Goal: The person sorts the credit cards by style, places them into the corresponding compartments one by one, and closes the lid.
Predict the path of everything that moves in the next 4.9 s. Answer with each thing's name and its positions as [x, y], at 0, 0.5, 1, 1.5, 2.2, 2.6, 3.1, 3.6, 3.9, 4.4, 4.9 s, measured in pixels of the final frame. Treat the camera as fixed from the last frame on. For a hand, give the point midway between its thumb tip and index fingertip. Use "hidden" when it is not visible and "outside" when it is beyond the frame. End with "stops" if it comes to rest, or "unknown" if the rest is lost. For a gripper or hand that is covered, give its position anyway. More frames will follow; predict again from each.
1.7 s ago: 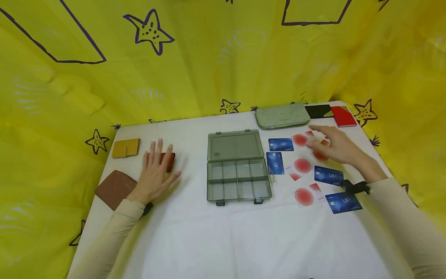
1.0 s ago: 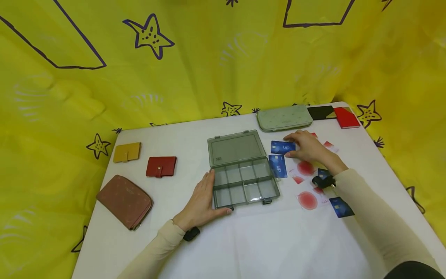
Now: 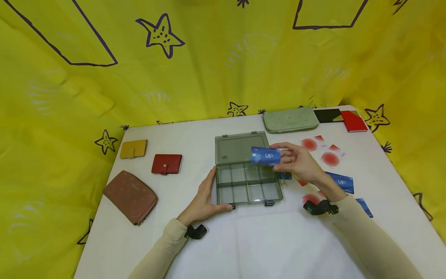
blue VIP card: [266, 156] [238, 181] [235, 190] [234, 195] [234, 195] [234, 195] [234, 195] [234, 195] [234, 195] hidden hidden
blue VIP card: [284, 173] [284, 173] [284, 173] [284, 173] [287, 168] [297, 156] [263, 170] [255, 178] [239, 185] [234, 193] [235, 194]
right hand: [276, 159] [246, 184] [244, 193] [281, 158] [290, 163] [301, 148] [273, 171] [265, 173] [250, 182] [245, 189] [318, 168]

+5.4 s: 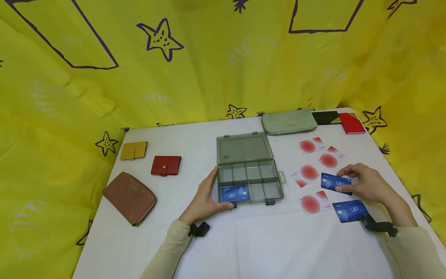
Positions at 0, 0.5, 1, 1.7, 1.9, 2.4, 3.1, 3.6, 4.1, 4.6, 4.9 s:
blue VIP card: [336, 183] [338, 179] [318, 160] [242, 188] [235, 190] [235, 193] stops
blue VIP card: [351, 211] [351, 211] [351, 211] [351, 211] [351, 211] [351, 211] [351, 211] [353, 200] [325, 171] [256, 173] [241, 181]
right hand: [341, 182] [343, 176] [326, 159] [249, 188] [242, 191] [275, 182] [355, 210] [357, 199] [332, 170] [265, 176] [250, 185]

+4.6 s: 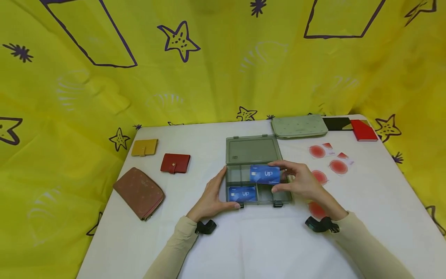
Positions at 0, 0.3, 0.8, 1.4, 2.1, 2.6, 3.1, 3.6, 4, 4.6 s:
blue VIP card: [266, 174] [250, 182] [243, 194] stops
white card with red circle: [318, 178] [318, 178] [318, 178] [318, 178] [316, 179] [317, 167] [284, 180] [272, 193] stops
right hand: [274, 178] [258, 186] [257, 191] [321, 176] [324, 180] [327, 165] [296, 183] [288, 182] [324, 153] [328, 152]

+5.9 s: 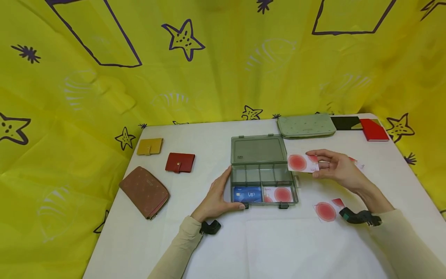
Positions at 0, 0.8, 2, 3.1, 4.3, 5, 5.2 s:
white card with red circle: [303, 163] [277, 194] [277, 194] [277, 194] hidden hidden hidden
white card with red circle: [355, 164] [355, 164] hidden [308, 167] [277, 194] stops
white card with red circle: [330, 210] [330, 210] [330, 210] [330, 210] [330, 210] [330, 209] [331, 199]
right hand: [313, 166] [298, 187] unknown

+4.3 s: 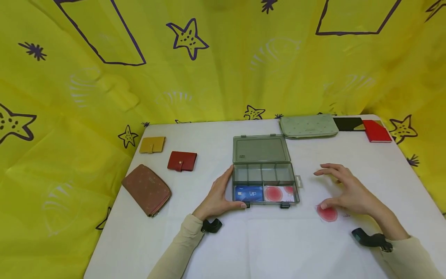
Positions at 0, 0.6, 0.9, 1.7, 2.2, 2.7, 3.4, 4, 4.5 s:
translucent green compartment box: hidden [263, 170] [264, 170] [264, 171] [264, 171] [264, 170] [263, 168] [264, 184] [264, 184]
white card with red circle: [331, 211] [331, 209] [333, 199] [300, 180] [280, 192] stops
right hand: [320, 192] [343, 209] [345, 198] [315, 180] [294, 193] [305, 163] [292, 163] [287, 172] [289, 185]

